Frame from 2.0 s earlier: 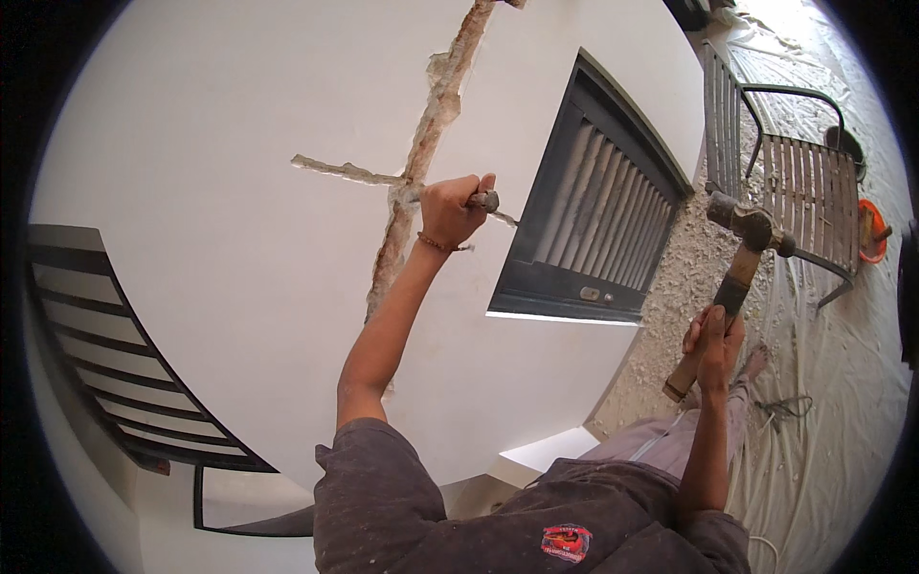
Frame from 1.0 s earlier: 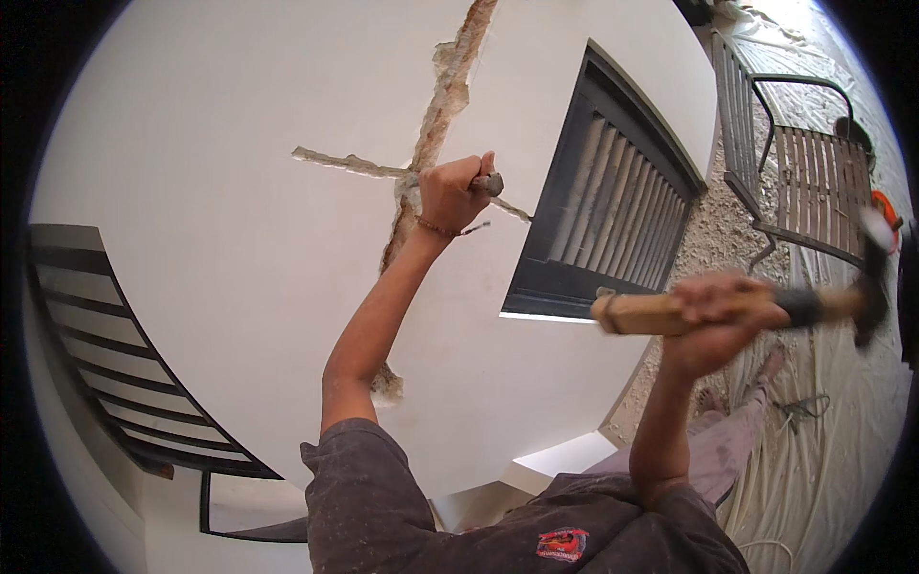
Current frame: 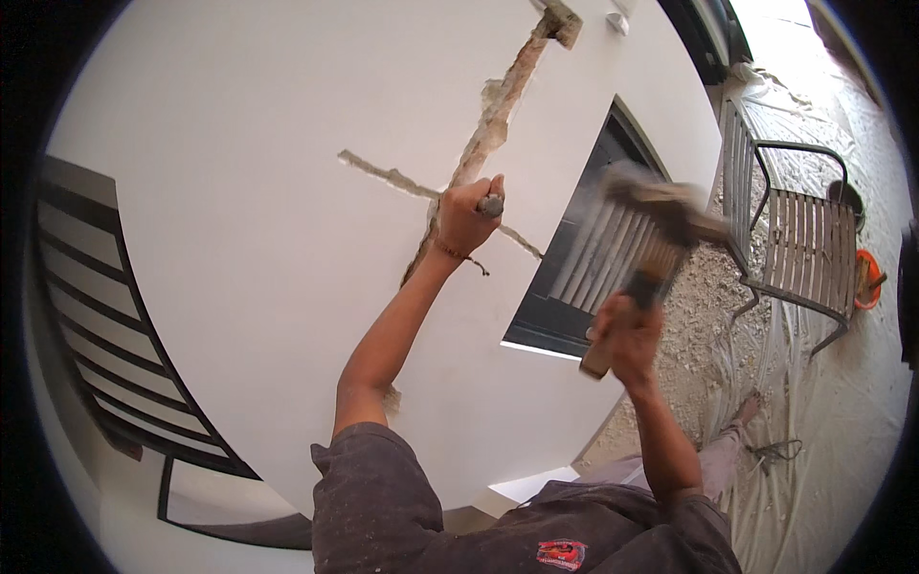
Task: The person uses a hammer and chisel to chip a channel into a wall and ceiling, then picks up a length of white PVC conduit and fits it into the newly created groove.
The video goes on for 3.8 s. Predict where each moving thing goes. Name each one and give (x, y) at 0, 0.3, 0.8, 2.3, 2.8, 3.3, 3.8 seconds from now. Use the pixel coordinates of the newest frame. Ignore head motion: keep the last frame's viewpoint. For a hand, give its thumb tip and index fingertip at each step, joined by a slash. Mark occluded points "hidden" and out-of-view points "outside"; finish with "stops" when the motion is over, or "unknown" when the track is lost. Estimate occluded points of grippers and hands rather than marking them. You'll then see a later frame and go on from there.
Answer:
ball-peen hammer with wooden handle: (645, 286) (566, 263) (647, 344) (493, 466) (487, 435) (509, 352) (497, 381)
red steel chisel: (468, 204) (468, 199) (450, 281) (437, 271) (436, 268) stops
left hand: (501, 181)/(483, 202) (506, 179)/(490, 198) (478, 269)/(460, 281) (429, 246)/(437, 252) (432, 240)/(438, 247) stops
right hand: (620, 299)/(615, 294) (575, 286)/(577, 281) (643, 370)/(639, 353) (497, 475)/(510, 432) (489, 436)/(500, 402) (497, 380)/(522, 355) (495, 406)/(519, 378)

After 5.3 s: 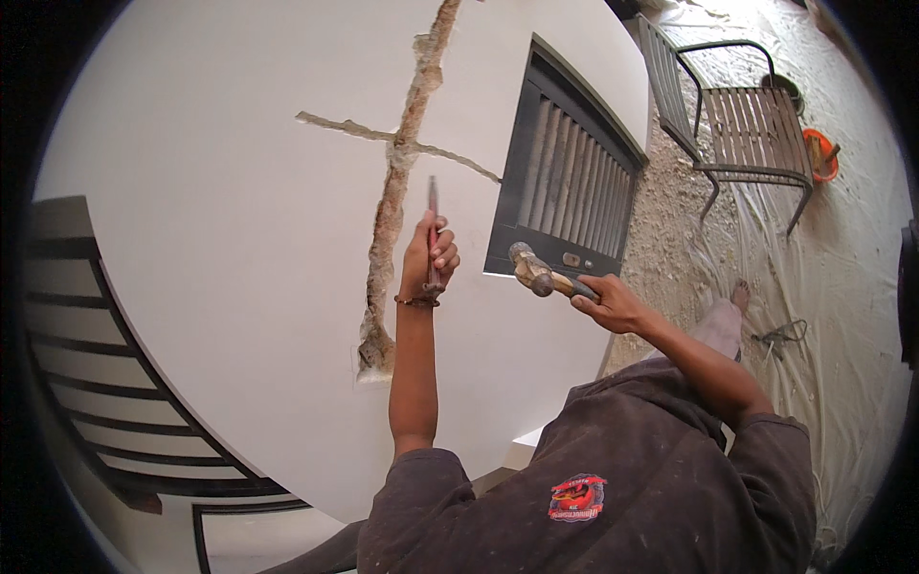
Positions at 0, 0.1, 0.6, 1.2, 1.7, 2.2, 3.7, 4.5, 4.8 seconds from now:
ball-peen hammer with wooden handle: (574, 288) (585, 297) (541, 366) (508, 259) (585, 240) (667, 205) (588, 224) (612, 217) (678, 172)
red steel chisel: (434, 237) (429, 231) (424, 220) (422, 212) (452, 204) (442, 190) (433, 183) (431, 167) (427, 176)
left hand: (426, 213)/(440, 225) (415, 207)/(431, 217) (403, 198)/(420, 207) (409, 188)/(422, 197) (434, 186)/(447, 194) (424, 174)/(437, 181) (419, 166)/(424, 174) (416, 152)/(420, 158) (410, 165)/(417, 171)
right hand: (571, 301)/(585, 299) (578, 312)/(590, 307) (551, 389)/(552, 340) (529, 305)/(534, 273) (594, 247)/(589, 250) (681, 215)/(646, 209) (576, 236)/(567, 227) (579, 239)/(575, 218) (637, 198)/(613, 181)

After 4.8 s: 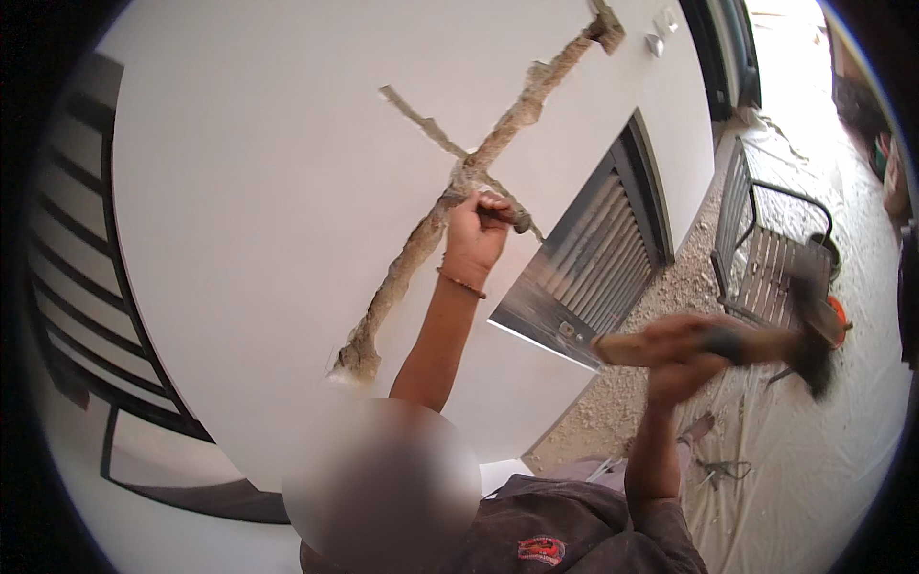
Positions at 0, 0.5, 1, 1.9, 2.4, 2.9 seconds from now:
ball-peen hammer with wooden handle: (725, 344) (670, 313) (688, 361) (790, 347) (807, 306) (792, 297)
red steel chisel: (487, 210) (525, 220) (458, 287) (713, 357) (752, 302) (745, 326)
left hand: (475, 189)/(480, 199) (518, 196)/(522, 204) (456, 269)/(463, 272) (718, 335)/(720, 340) (752, 296)/(753, 301) (747, 315)/(743, 324)
right hand: (680, 349)/(666, 320) (654, 316)/(650, 326) (687, 363)/(686, 374) (784, 362)/(791, 353) (804, 319)/(809, 319) (791, 311)/(794, 300)

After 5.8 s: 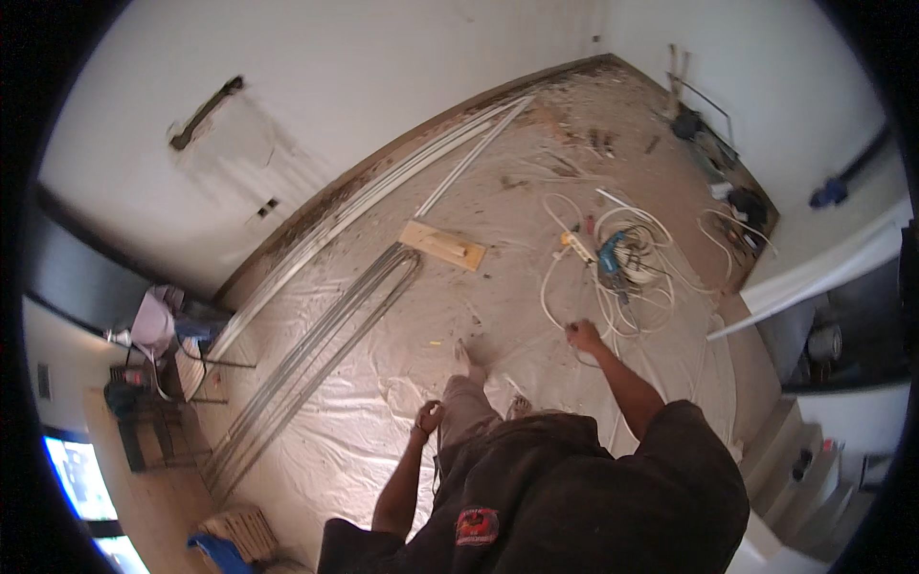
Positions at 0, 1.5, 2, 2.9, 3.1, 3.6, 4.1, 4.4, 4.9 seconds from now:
white PVC conduit: (472, 155) (472, 155) (470, 163) (447, 161) (449, 174) (328, 338) outside outside outside
left hand: (444, 406)/(444, 405) (443, 209)/(444, 213) (447, 202)/(440, 199) (404, 195)/(389, 190) (439, 272)/(422, 281) (471, 372)/(467, 375) (648, 533)/(626, 537) (735, 525)/(727, 528) (780, 558)/(773, 560)
right hand: (568, 332)/(572, 337) (599, 257)/(603, 259) (597, 234)/(602, 238) (459, 163)/(451, 162) (418, 195)/(407, 193) (265, 275)/(270, 305) outside outside outside

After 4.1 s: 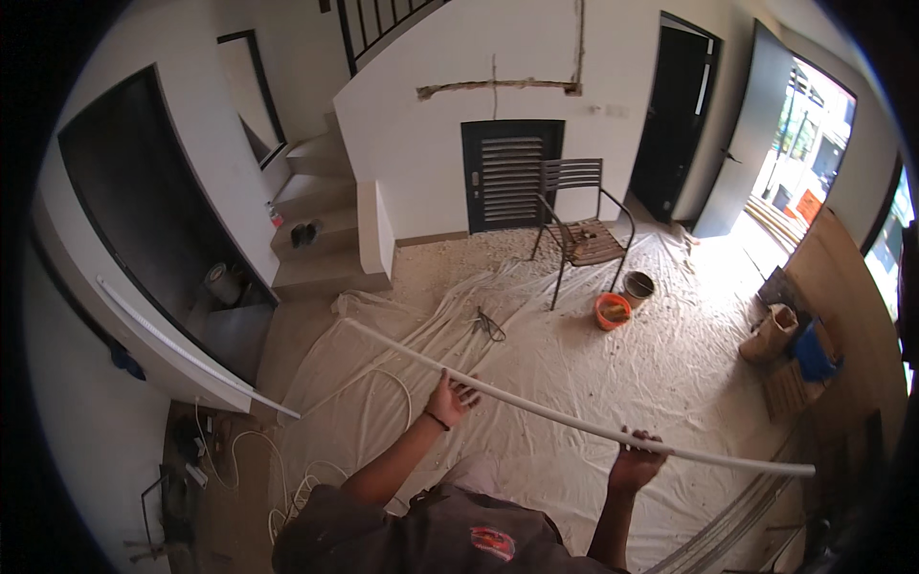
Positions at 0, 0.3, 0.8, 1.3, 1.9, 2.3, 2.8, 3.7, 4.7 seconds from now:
white PVC conduit: (553, 416) (496, 321) (493, 204) (482, 140) (484, 97) (489, 91) (475, 95) (450, 85) (549, 187)
left hand: (443, 369)/(463, 376) (369, 299)/(378, 299) (356, 199)/(362, 201) (383, 144)/(387, 146) (406, 102)/(407, 106) (419, 93)/(420, 97) (415, 98)/(416, 100) (431, 96)/(426, 94) (476, 180)/(472, 186)
right hand: (669, 450)/(654, 440) (620, 319)/(604, 313) (607, 192)/(602, 191) (569, 123)/(567, 124) (555, 93)/(561, 97) (555, 91)/(560, 93) (552, 93)/(556, 92) (559, 91)/(566, 91) (554, 257)/(555, 271)

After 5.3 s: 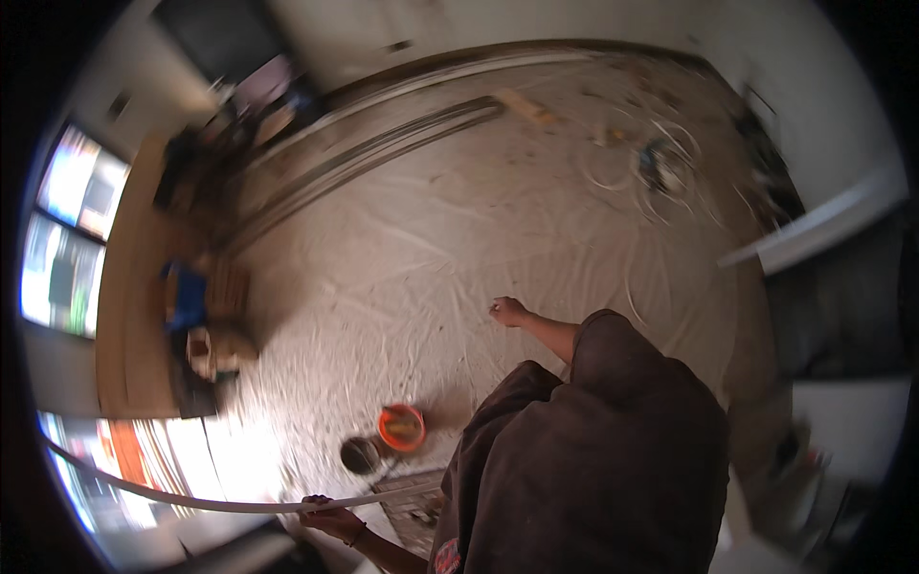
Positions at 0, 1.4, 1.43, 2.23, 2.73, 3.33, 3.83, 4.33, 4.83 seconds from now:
white PVC conduit: (266, 508) (492, 141) (489, 142) (560, 86) (570, 100) (551, 111) (565, 105) (544, 121) (517, 168)
small red cutter: hidden (640, 138) (640, 138) (640, 138) (640, 138) (642, 141) (632, 124) (677, 155) (587, 73)
left hand: (303, 515)/(309, 501) (484, 151)/(473, 165) (478, 151)/(466, 165) (554, 85)/(545, 92) (565, 94)/(561, 100) (565, 96)/(567, 101) (567, 94)/(569, 98) (547, 123)/(546, 135) (530, 172)/(534, 190)
right hand: (493, 314)/(497, 309) (650, 237)/(652, 244) (650, 226)/(650, 234) (645, 155)/(646, 161) (639, 141)/(641, 148) (641, 142)/(644, 144) (635, 126)/(634, 125) (687, 155)/(676, 156) (602, 69)/(592, 73)

